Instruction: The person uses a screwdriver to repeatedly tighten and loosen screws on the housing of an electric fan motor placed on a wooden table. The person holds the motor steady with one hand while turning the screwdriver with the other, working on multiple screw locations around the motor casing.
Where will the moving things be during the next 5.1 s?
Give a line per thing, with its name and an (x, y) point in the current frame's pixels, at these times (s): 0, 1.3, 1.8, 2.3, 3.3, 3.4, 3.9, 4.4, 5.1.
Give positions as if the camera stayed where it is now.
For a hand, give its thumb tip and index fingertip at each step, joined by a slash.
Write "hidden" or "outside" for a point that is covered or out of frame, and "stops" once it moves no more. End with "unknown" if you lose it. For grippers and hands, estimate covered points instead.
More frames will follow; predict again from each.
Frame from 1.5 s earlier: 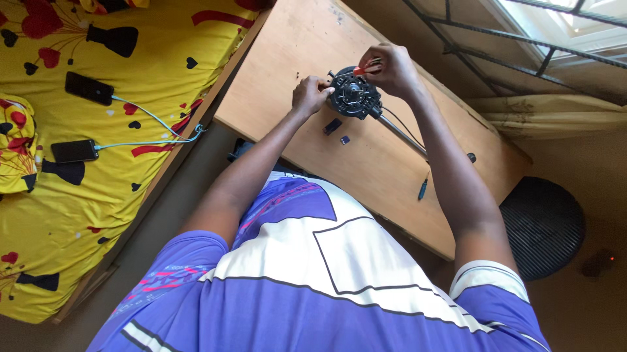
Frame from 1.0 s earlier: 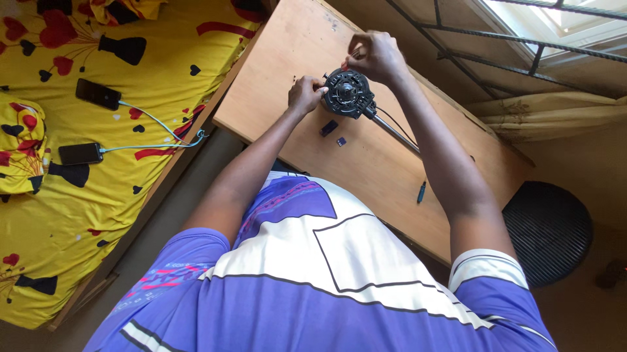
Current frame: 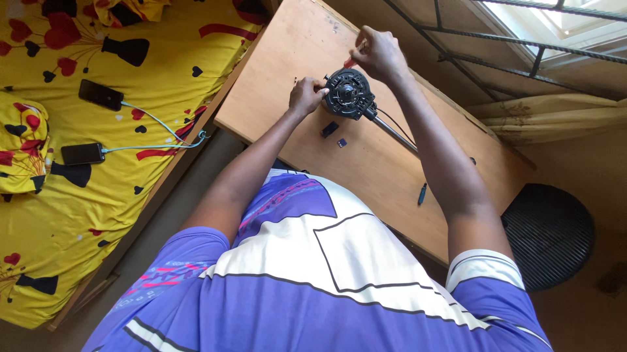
red and white flag-patterned screwdriver: (351, 63) (366, 87) (363, 116) (368, 115) (369, 115) (370, 115) (373, 116) stops
left hand: (328, 90)/(325, 88) (329, 81)/(326, 78) (328, 76)/(330, 75) (332, 83)/(331, 78) (326, 78)/(327, 76) (330, 80)/(327, 71) (327, 80)/(330, 74) (333, 79)/(326, 77) (324, 76)/(328, 71)
right hand: (350, 52)/(361, 45) (379, 82)/(381, 83) (378, 121)/(375, 120) (382, 121)/(380, 120) (385, 121)/(382, 120) (386, 121)/(383, 121) (390, 124)/(386, 123) stops

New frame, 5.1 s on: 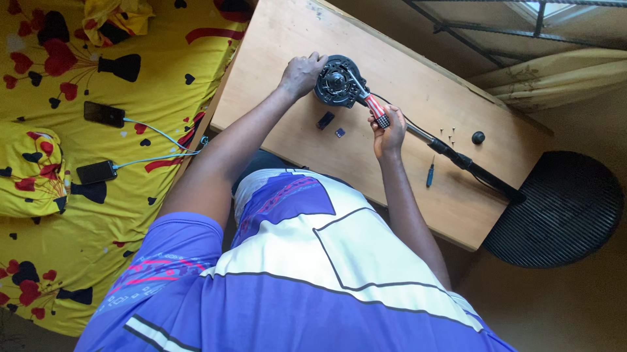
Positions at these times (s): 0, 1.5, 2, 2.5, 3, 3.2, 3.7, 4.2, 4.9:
red and white flag-patterned screwdriver: (371, 102) (381, 107) (382, 110) (369, 101) (360, 84) stops
left hand: (315, 67)/(320, 62) (281, 78)/(276, 78) (284, 81)/(277, 79) (327, 99)/(300, 68) (337, 96)/(307, 57) stops
right hand: (388, 107)/(385, 106) (399, 114)/(394, 114) (400, 115)/(394, 117) (379, 99)/(377, 98) (366, 82)/(368, 80) (366, 80)/(368, 78) (365, 80)/(367, 79) (367, 79)/(369, 77) (360, 80)/(362, 76)

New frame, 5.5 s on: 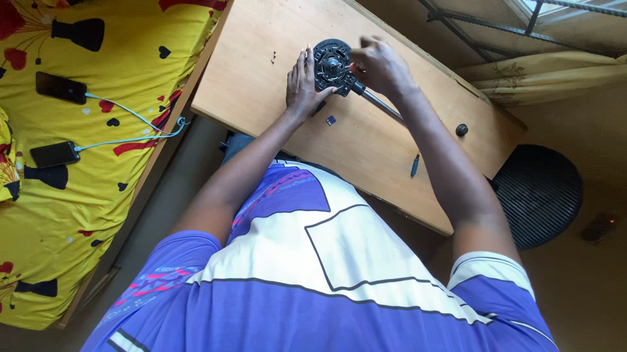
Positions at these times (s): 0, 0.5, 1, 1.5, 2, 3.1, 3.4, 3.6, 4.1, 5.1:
red and white flag-patterned screwdriver: (355, 67) (358, 71) (354, 64) (352, 63) (355, 65) (341, 56) (343, 62) (349, 69) (349, 67) (344, 73)
right hand: (351, 66)/(356, 64) (358, 78)/(356, 73) (346, 64)/(354, 55) (355, 70)/(352, 57) (350, 58)/(363, 50) (343, 46)/(347, 39) (345, 58)/(355, 43) (354, 60)/(365, 61) (351, 62)/(363, 56) (343, 77)/(344, 64)

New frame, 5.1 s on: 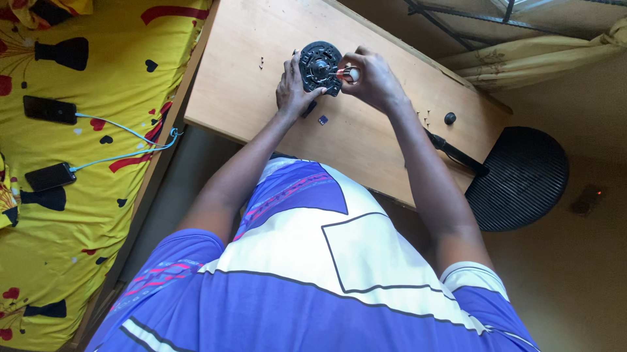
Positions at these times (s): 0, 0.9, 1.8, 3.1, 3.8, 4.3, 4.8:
right hand: (342, 78)/(341, 64) (343, 70)/(345, 61) (348, 67)/(351, 51) (348, 64)/(350, 46) (348, 67)/(355, 56) (357, 62)/(369, 60) (351, 68)/(356, 57)

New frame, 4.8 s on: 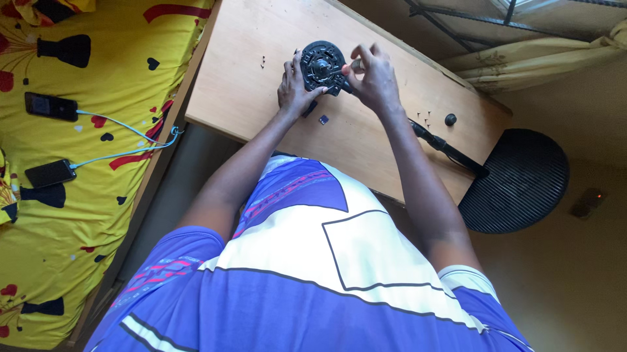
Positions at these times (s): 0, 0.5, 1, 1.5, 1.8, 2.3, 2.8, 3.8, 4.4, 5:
red and white flag-patterned screwdriver: (349, 68) (349, 70) (355, 79) (359, 86) (350, 91) (352, 97) (352, 94) (355, 96) stops
left hand: (326, 91)/(298, 48) (326, 92)/(297, 49) (319, 85)/(295, 62) (318, 93)/(315, 92) (339, 85)/(344, 98) (344, 88)/(347, 91) (342, 84)/(347, 88) (332, 89)/(332, 77) stops
right hand: (351, 65)/(356, 54) (353, 59)/(357, 57) (359, 71)/(369, 73) (363, 87)/(370, 81) (351, 100)/(356, 88) (372, 94)/(359, 113) (361, 96)/(366, 100) (364, 89)/(363, 105) (353, 106)/(366, 97) (365, 99)/(364, 107)

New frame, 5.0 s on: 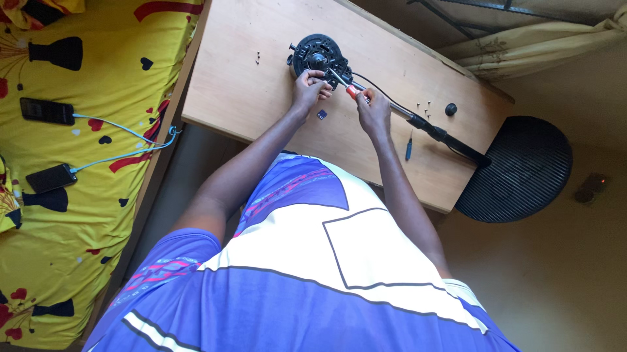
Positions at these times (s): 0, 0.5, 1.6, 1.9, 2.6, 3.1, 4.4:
red and white flag-patterned screwdriver: (352, 90) (352, 111) (358, 124) (355, 122) (356, 133) (363, 138) (303, 59)
left hand: (324, 82)/(322, 74) (311, 76)/(321, 79) (326, 100)/(331, 95) (315, 96)/(326, 96) (313, 115)/(310, 114) (300, 110)/(297, 109) (269, 63)/(251, 47)
right hand: (359, 92)/(358, 100) (363, 114)/(358, 120) (365, 129)/(364, 128) (359, 128)/(363, 125) (360, 139)/(365, 137) (367, 143)/(372, 144) (306, 64)/(311, 58)

